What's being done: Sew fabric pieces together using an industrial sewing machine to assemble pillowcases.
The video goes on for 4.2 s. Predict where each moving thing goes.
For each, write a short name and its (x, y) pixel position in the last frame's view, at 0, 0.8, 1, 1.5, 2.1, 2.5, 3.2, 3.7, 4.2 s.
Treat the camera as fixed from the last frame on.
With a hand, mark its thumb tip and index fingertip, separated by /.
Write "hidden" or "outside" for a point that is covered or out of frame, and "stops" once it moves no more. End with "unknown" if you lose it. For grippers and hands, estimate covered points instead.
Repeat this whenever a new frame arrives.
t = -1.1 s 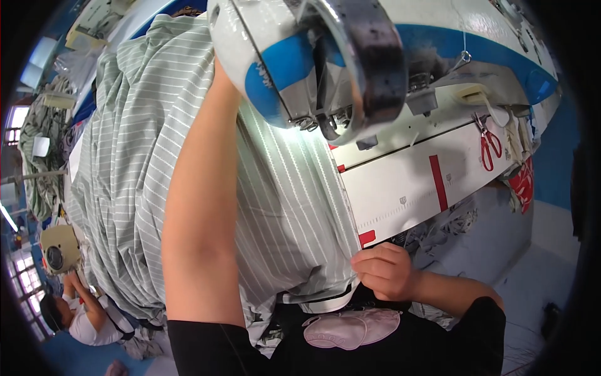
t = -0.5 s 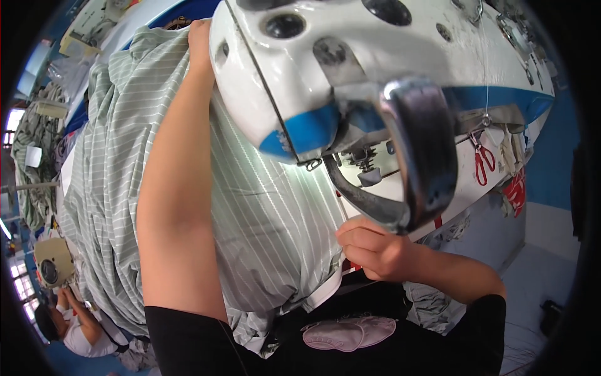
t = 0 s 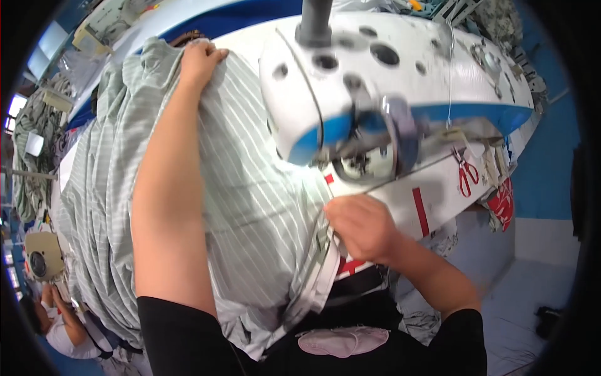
green-grey striped fabric: (221, 183) (188, 271) (149, 231) (188, 246) (197, 236) (234, 348) (234, 348) (205, 286) (236, 320)
white leaf-print fabric: (305, 296) (271, 270) (222, 329) (278, 344) (278, 344) (278, 344) (278, 344) (278, 344) hidden
narrow white fabric strip: (324, 277) (311, 330) (347, 351) (321, 288) (318, 269) (316, 330) (274, 343) (289, 349) (332, 313)
left hand: (222, 47)/(211, 51) (103, 223)/(102, 217) (95, 172)/(94, 170) (127, 182)/(123, 181) (122, 183)/(118, 181) (170, 260)/(178, 235) (273, 353)/(280, 347) (293, 360)/(296, 352) (318, 339)/(314, 332)
right hand: (344, 222)/(335, 216) (287, 353)/(274, 347) outside (276, 327)/(258, 326) (350, 286)/(345, 270) (314, 368)/(305, 356) outside (306, 314)/(301, 309) (322, 335)/(322, 334)

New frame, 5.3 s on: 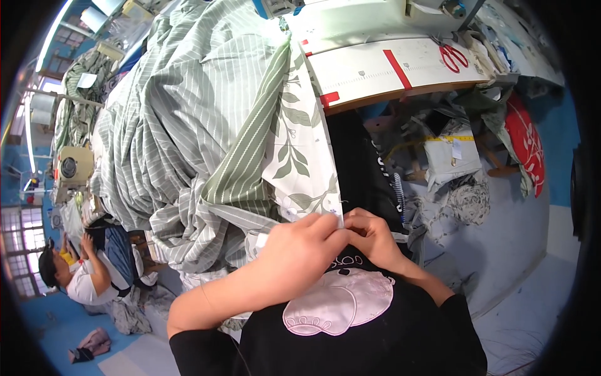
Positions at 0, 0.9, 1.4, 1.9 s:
green-grey striped fabric: (193, 127) (193, 127) (183, 132) (220, 124)
narrow white fabric strip: (333, 183) (337, 167) (342, 166) (340, 162)
left hand: (325, 248)/(334, 240) (334, 233)/(339, 227) (214, 192)/(209, 190) (340, 222)/(340, 217)
right hand: (341, 233)/(339, 231) (350, 198)/(341, 196) (353, 197)/(346, 197) (351, 202)/(350, 198)

